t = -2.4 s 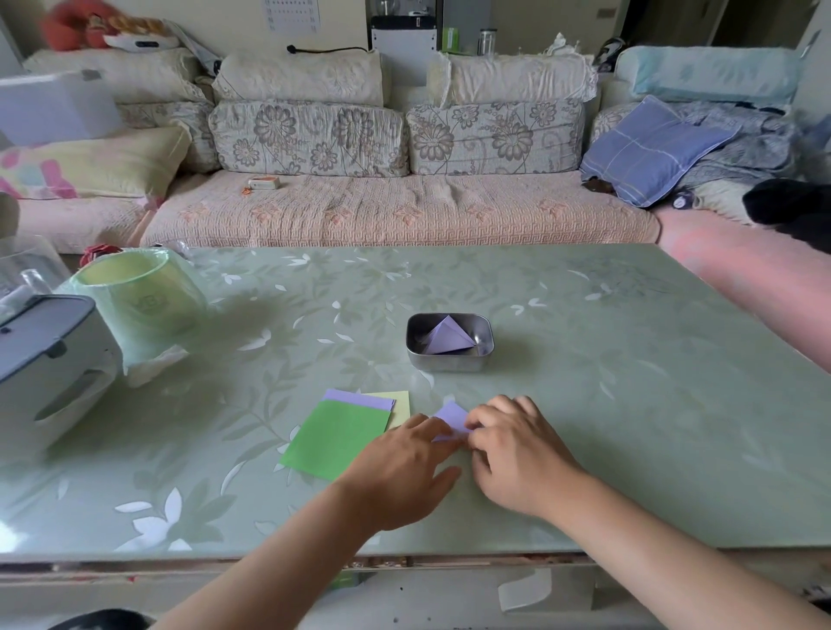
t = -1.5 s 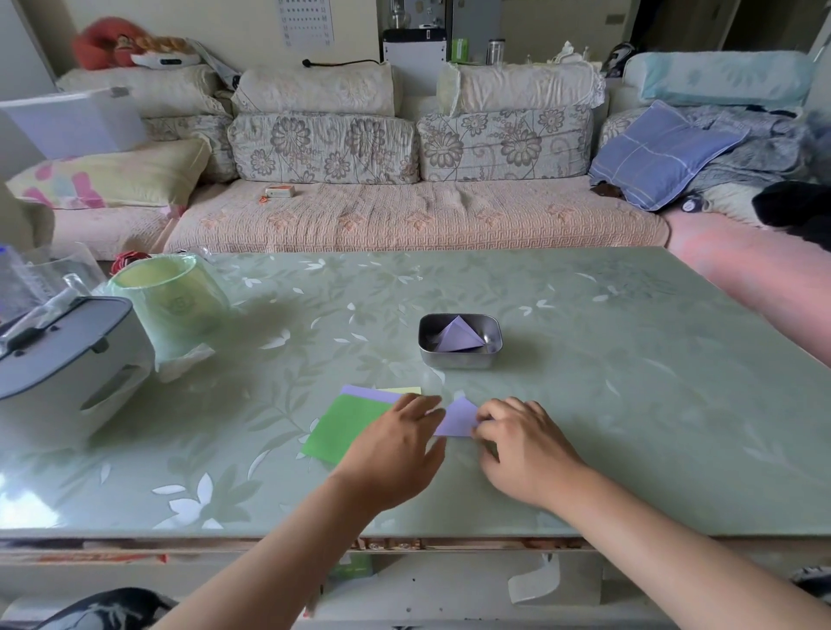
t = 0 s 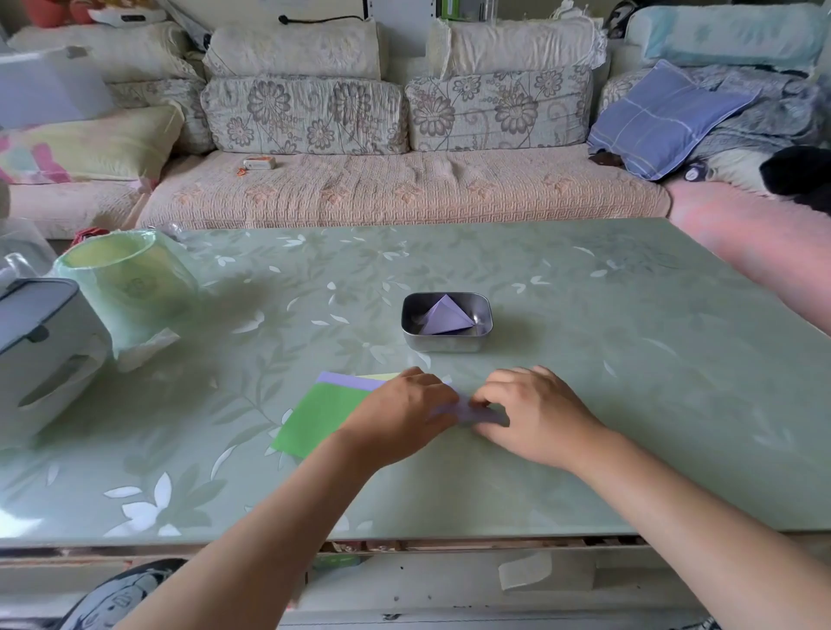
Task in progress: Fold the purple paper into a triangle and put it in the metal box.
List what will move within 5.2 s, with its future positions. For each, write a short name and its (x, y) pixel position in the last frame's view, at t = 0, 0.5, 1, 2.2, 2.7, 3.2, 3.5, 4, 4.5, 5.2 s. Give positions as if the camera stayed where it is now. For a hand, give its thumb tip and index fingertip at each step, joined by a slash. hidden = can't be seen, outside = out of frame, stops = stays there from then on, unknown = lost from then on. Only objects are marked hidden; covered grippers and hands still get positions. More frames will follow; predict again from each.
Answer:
purple paper: (464, 410) (457, 393) (450, 392) (443, 381) (449, 367) (442, 379) (423, 372) (427, 367) (436, 363) (449, 369)
left hand: (455, 413)/(455, 401) (443, 389)/(444, 393) (439, 371)/(441, 378) (423, 374)/(428, 376) (374, 344)/(383, 346) (434, 368)/(433, 379) (414, 360)/(417, 369) (419, 361)/(421, 367) (420, 377)/(446, 367) (444, 368)/(442, 378)
right hand: (474, 422)/(475, 410) (465, 388)/(466, 389) (474, 382)/(480, 385) (467, 364)/(469, 376) (481, 351)/(484, 362) (470, 364)/(474, 375) (483, 348)/(486, 358) (446, 393)/(443, 382) (454, 364)/(455, 371) (458, 363)/(456, 366)

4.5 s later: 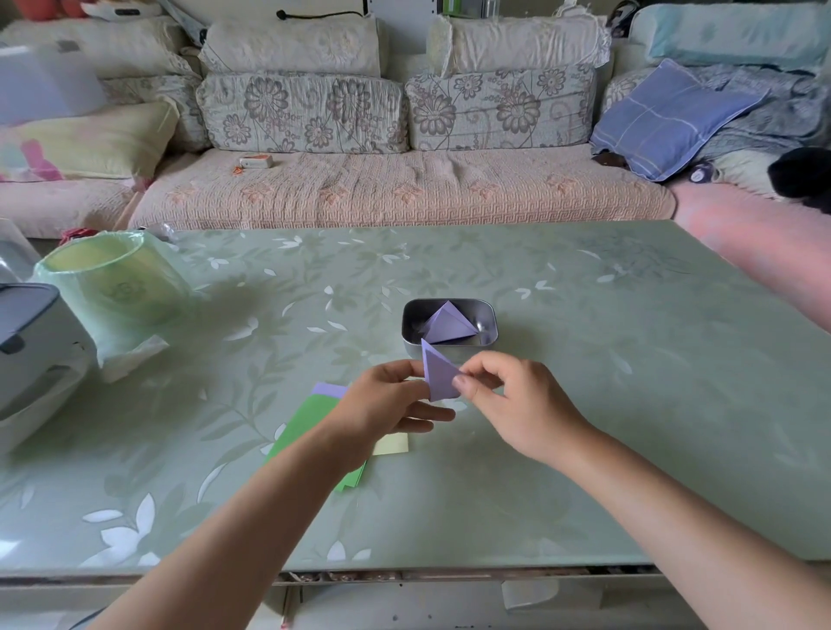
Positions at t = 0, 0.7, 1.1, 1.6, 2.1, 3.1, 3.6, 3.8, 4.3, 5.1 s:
purple paper: (439, 377) (452, 384) (456, 388) (463, 403) (462, 427) (472, 423) (476, 421) (476, 419) (477, 425) (476, 426)
left hand: (422, 391)/(450, 380) (447, 382)/(445, 394) (440, 381)/(441, 352) (440, 397)/(447, 381) (440, 413)/(446, 415) (438, 433)/(474, 438) (464, 454)/(480, 437) (471, 456)/(479, 438) (490, 454)/(491, 424) (471, 456)/(483, 440)
right hand: (458, 379)/(459, 385) (462, 377)/(460, 380) (464, 387)/(466, 387) (468, 393)/(474, 400) (457, 411)/(468, 418) (467, 424)/(470, 412) (472, 425)/(478, 397) (473, 421)/(483, 400) (497, 406)/(490, 401) (492, 410)/(490, 403)

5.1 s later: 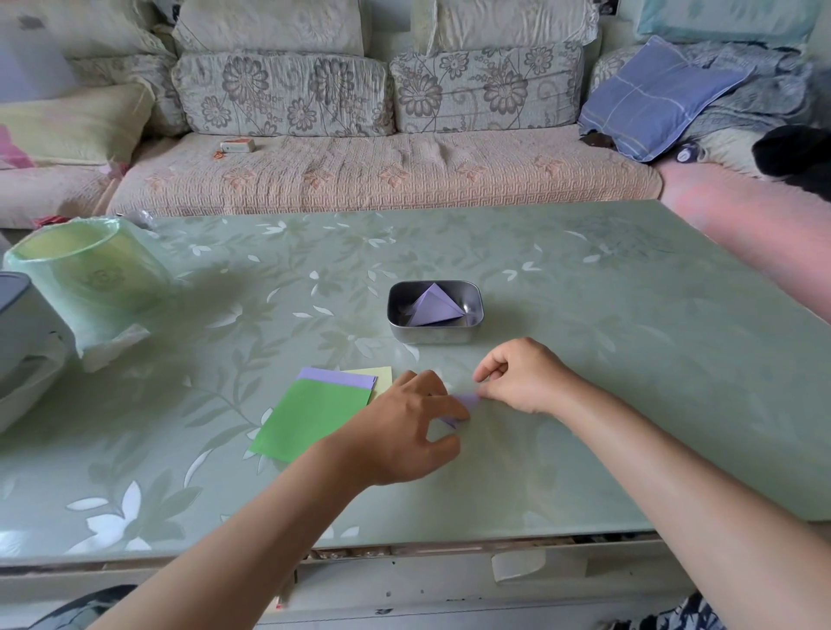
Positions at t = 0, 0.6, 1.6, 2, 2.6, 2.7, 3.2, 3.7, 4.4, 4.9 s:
purple paper: (462, 405) (460, 407) (449, 404) (446, 388) (448, 388) (446, 391) (446, 399) (433, 377) (438, 391) (432, 381)
left hand: (456, 434)/(469, 418) (453, 438)/(452, 418) (461, 426)/(452, 393) (444, 390)/(452, 367) (448, 379)/(448, 375) (450, 374)/(446, 375) (445, 374)/(447, 384) (419, 361)/(425, 370) (454, 375)/(446, 381) (405, 368)/(413, 373)
right hand: (478, 390)/(476, 382) (480, 390)/(477, 384) (465, 403)/(467, 394) (462, 381)/(455, 367) (459, 366)/(458, 370) (463, 363)/(463, 373) (460, 377)/(466, 383) (479, 368)/(484, 373) (450, 369)/(454, 379) (456, 364)/(458, 373)

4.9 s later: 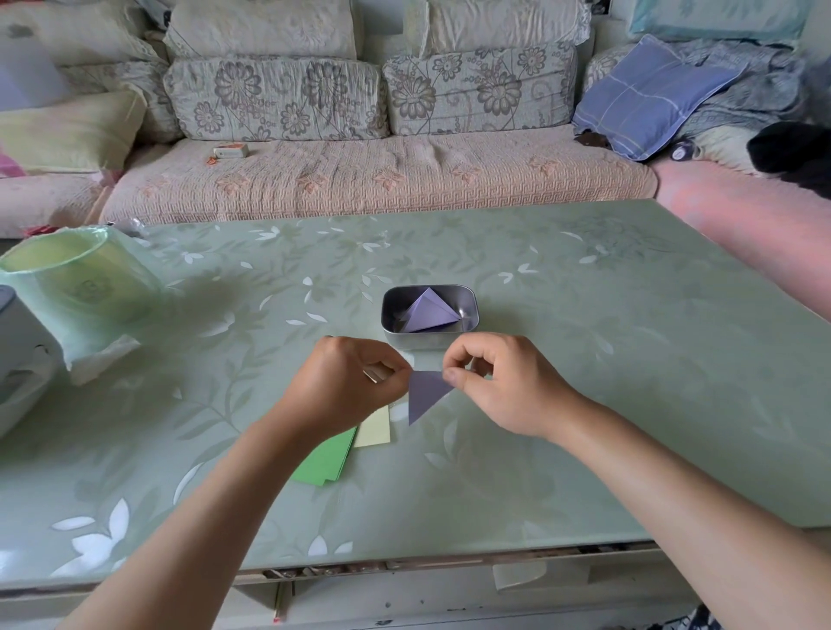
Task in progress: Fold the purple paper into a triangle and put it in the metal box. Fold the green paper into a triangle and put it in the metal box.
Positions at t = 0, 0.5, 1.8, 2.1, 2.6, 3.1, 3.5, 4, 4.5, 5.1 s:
purple paper: (426, 390) (432, 371) (441, 360) (415, 350) (404, 336) (437, 310) (420, 316) (421, 312) (432, 312) (432, 312)
green paper: (322, 457) (322, 457) (322, 457) (322, 457) (322, 457) (322, 457) (322, 457) (322, 457) (322, 457) (292, 437)
left hand: (398, 377)/(407, 382) (413, 355)/(422, 364) (426, 352)/(425, 334) (400, 330)/(405, 339) (396, 320)/(399, 324) (397, 339)/(379, 305) (394, 343)/(385, 318) (394, 344)/(382, 306) (340, 441)/(327, 348) (305, 419)/(312, 376)
right hand: (451, 372)/(453, 381) (457, 362)/(461, 371) (445, 333)/(442, 346) (430, 337)/(429, 350) (404, 335)/(411, 330) (453, 300)/(452, 298) (426, 318)/(441, 313) (423, 304)/(438, 296) (336, 392)/(345, 363) (329, 410)/(337, 401)

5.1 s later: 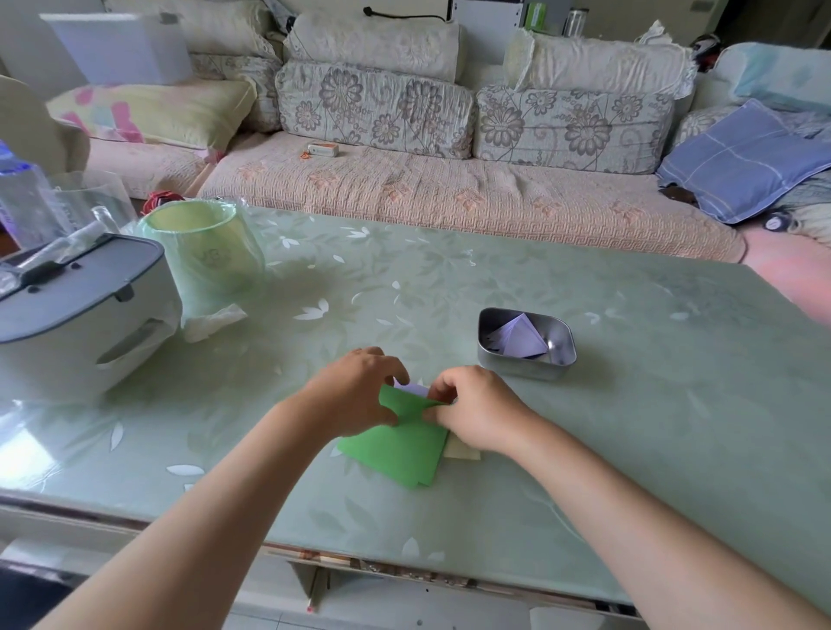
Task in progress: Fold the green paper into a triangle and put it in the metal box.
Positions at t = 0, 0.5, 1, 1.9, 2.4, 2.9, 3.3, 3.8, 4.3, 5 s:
green paper: (400, 434) (427, 426) (498, 397) (572, 397) (574, 401) (580, 402) (581, 398) (586, 398) (585, 398) (561, 429)
left hand: (398, 419)/(407, 378) (411, 380)/(413, 364) (460, 371)/(449, 374) (520, 376)/(512, 396) (525, 392)/(521, 402) (530, 385)/(549, 383) (530, 382)/(533, 362) (532, 383)/(535, 357) (532, 383)/(538, 358) (524, 429)/(533, 430)
right hand: (423, 415)/(432, 408) (450, 395)/(441, 390) (515, 387)/(504, 384) (545, 406)/(557, 416) (543, 391)/(543, 385) (552, 385)/(543, 382) (555, 383)/(554, 386) (550, 383)/(540, 383) (548, 382)/(547, 391) (530, 408)/(556, 435)

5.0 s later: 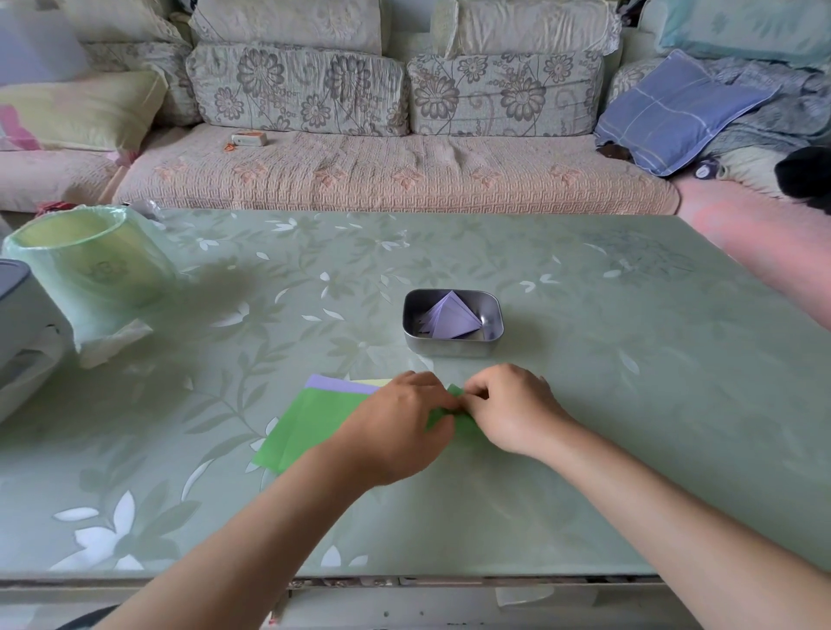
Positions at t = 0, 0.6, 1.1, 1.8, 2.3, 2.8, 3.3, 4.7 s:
left hand: (447, 413)/(460, 411) (458, 431)/(462, 424) (466, 480)/(451, 435) (468, 485)/(470, 437) (454, 471)/(432, 461) (411, 464)/(398, 452) (476, 472)/(462, 449) (458, 436)/(466, 407)
right hand: (458, 389)/(484, 414) (457, 396)/(454, 401) (458, 401)/(453, 405) (487, 444)/(480, 454) (496, 462)/(482, 464) (492, 463)/(474, 459) (493, 461)/(487, 464) (478, 433)/(473, 418)

